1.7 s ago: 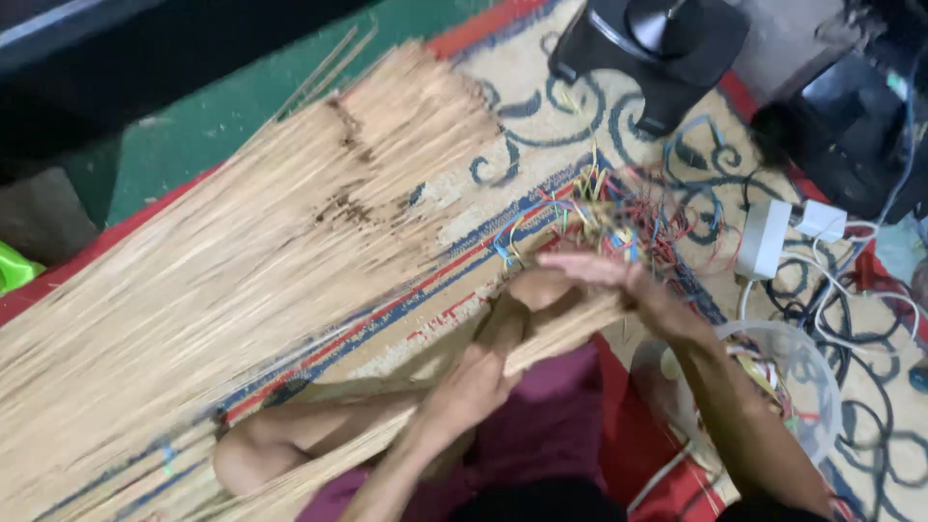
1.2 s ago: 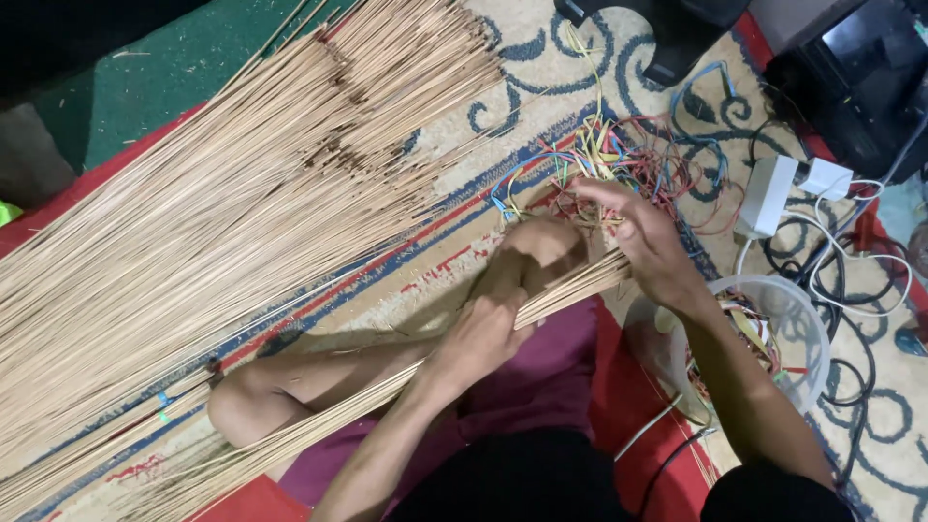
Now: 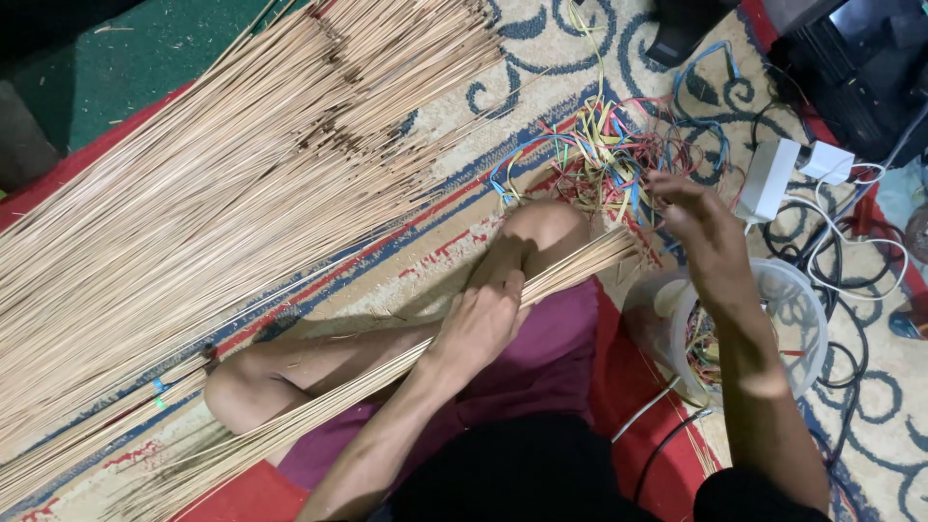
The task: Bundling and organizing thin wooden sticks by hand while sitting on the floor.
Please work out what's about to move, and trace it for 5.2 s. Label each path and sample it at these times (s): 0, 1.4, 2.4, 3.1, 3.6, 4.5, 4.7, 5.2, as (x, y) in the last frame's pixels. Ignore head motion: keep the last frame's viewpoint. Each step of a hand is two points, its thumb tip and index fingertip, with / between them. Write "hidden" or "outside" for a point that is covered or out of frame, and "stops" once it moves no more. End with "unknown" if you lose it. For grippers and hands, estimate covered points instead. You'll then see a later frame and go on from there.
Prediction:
bundle of thin wooden sticks: (394, 370) (382, 408) (390, 419) stops
single thin wooden stick: hidden hidden hidden (422, 260) (521, 290) (462, 383) (468, 377) (469, 368)
left hand: (525, 309)/(515, 294) (403, 406)/(396, 387) (219, 240)/(206, 239) (139, 408)/(140, 430) (296, 384)/(312, 375) (327, 439)/(344, 429) (322, 430)/(333, 426) (324, 419)/(338, 411)
right hand: (667, 209)/(650, 191) (476, 365)/(468, 343) (329, 146)/(323, 143) (499, 177)/(495, 166) (474, 286)/(466, 290) (404, 394)/(396, 392) (391, 377)/(383, 353) (405, 364)/(399, 337)

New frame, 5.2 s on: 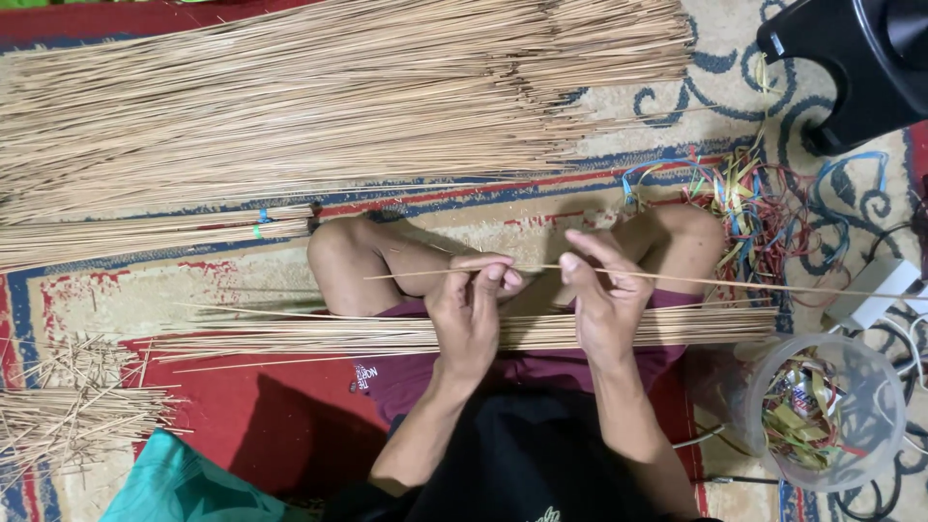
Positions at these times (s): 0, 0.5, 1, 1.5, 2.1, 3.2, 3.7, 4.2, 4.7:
single thin wooden stick: (645, 276) (624, 265) (609, 260) (592, 256) (566, 257) (501, 255) (492, 256) (476, 264) (480, 268)
left hand: (498, 262)/(510, 262) (502, 258)/(512, 256) (512, 262)/(520, 260) (484, 250)/(505, 254) (487, 252)/(505, 253) (441, 248)/(465, 250) (464, 250)/(483, 252) (466, 256)/(486, 260) (477, 261)/(496, 262)
right hand: (562, 260)/(570, 234) (578, 253)/(586, 226) (580, 245)/(586, 219) (568, 247)/(573, 224) (568, 244)/(569, 228) (569, 242)/(571, 218) (567, 250)/(568, 227) (575, 252)/(567, 244) (552, 266)/(543, 263)

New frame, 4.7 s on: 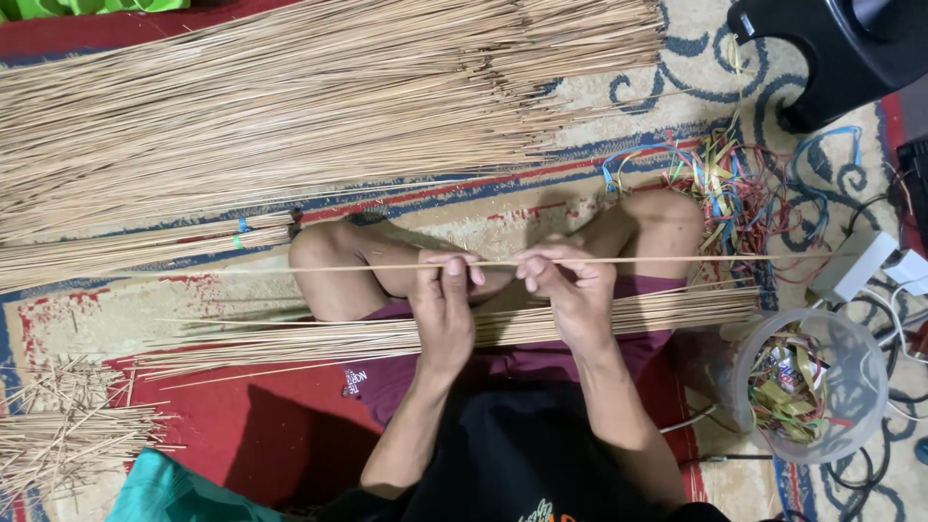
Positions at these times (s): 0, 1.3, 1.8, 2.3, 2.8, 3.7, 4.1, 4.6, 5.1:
single thin wooden stick: (457, 264) (425, 259) (375, 266) (368, 276) (345, 262) (312, 281) (320, 262) (315, 282) (329, 255)
left hand: (453, 257)/(473, 258) (453, 253)/(470, 263) (458, 251)/(479, 253) (473, 259)/(493, 261) (434, 245)/(466, 248) (448, 254)/(474, 254) (410, 248)/(436, 244) (451, 253)/(475, 256) (409, 247)/(439, 248)
right hand: (529, 258)/(521, 255) (550, 251)/(542, 259) (556, 243)/(543, 241) (553, 248)/(542, 252) (563, 238)/(543, 238) (598, 231)/(573, 245) (551, 251)/(535, 247) (586, 217)/(587, 272) (537, 260)/(546, 226)

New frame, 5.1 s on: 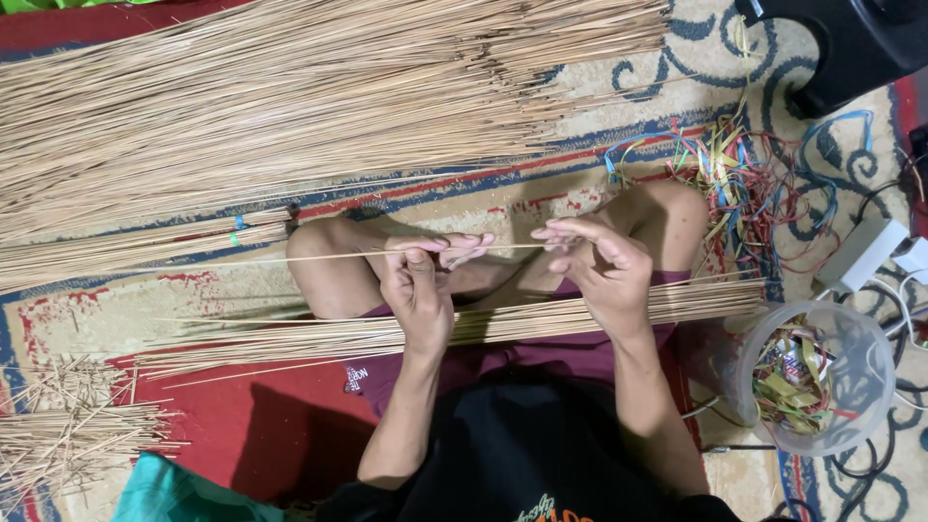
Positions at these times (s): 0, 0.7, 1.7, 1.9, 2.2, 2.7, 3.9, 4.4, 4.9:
single thin wooden stick: (326, 257) (502, 250) (516, 253) stops
single long thin wooden stick: hidden hidden hidden hidden hidden hidden (657, 172) (667, 204) (648, 208)
left hand: (407, 249)/(438, 249) (433, 241)/(449, 233) (411, 278)/(410, 261) (425, 261)/(415, 237) (389, 200)/(385, 204) (381, 158)/(379, 164) (391, 196)/(423, 191) (436, 215)/(467, 215) (433, 252)/(453, 236)
right hand: (539, 260)/(548, 225) (537, 248)/(545, 247) (620, 234)/(631, 227) (596, 200)/(598, 197) (488, 165)/(492, 160) (511, 141)/(507, 143) (630, 157)/(618, 160) (589, 185)/(577, 199) (572, 211)/(556, 224)

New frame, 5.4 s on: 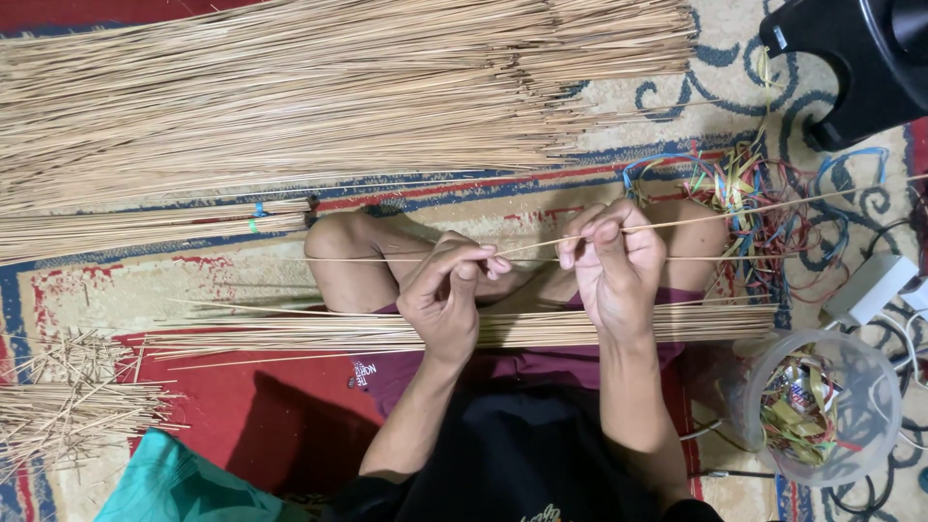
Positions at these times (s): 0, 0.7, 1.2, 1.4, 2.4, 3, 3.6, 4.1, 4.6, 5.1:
single long thin wooden stick: (689, 220) (677, 235) (666, 242) (654, 239) (630, 247) (585, 234) (582, 238) (571, 230) (554, 246) (503, 249)
left hand: (474, 258)/(495, 250) (491, 236)/(517, 240) (502, 236)/(523, 235) (499, 236)/(521, 235) (501, 240)/(520, 240) (470, 235)/(491, 232) (484, 232)/(502, 232) (467, 226)/(483, 224) (469, 240)/(487, 243) (431, 250)/(452, 250)
right hand: (611, 222)/(589, 235) (580, 225)/(567, 201) (559, 230)/(577, 181) (560, 232)/(571, 189) (549, 239)/(547, 213) (548, 232)/(535, 225) (542, 235)/(524, 235) (574, 225)/(562, 223) (555, 245)/(543, 241) (561, 259)/(553, 223)

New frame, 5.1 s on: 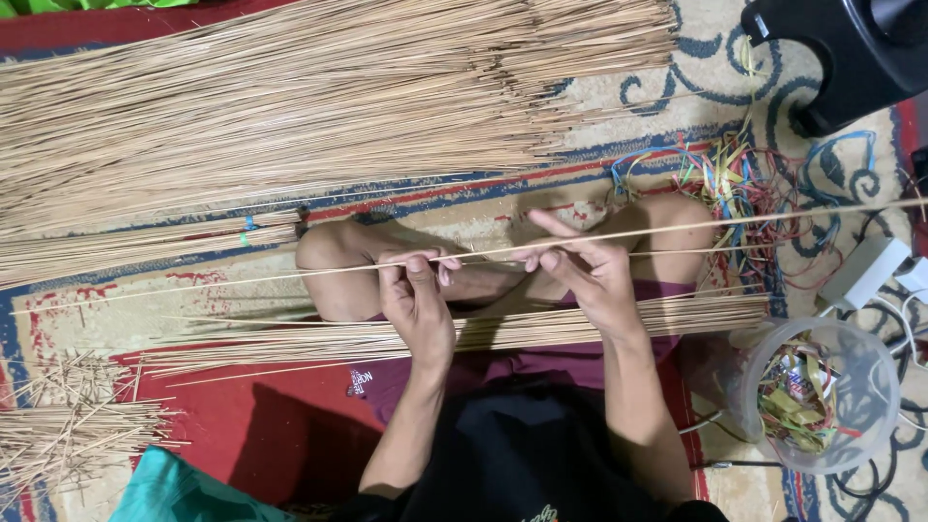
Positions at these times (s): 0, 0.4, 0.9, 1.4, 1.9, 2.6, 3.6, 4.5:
single long thin wooden stick: (486, 252) (470, 252) (447, 264) (457, 250) (468, 243) (462, 242) (387, 253) (338, 251)
left hand: (413, 257)/(435, 256) (449, 247)/(469, 251) (461, 253)/(480, 252) (440, 248)/(462, 247) (456, 238)/(470, 241) (483, 236)/(489, 239) (462, 237)/(469, 237) (446, 236)/(450, 234)
right hand: (544, 259)/(534, 224) (535, 244)/(514, 262) (520, 240)/(510, 244) (570, 214)/(564, 211) (569, 224)/(559, 215) (553, 230)/(553, 217) (578, 225)/(565, 228) (603, 224)/(571, 224)

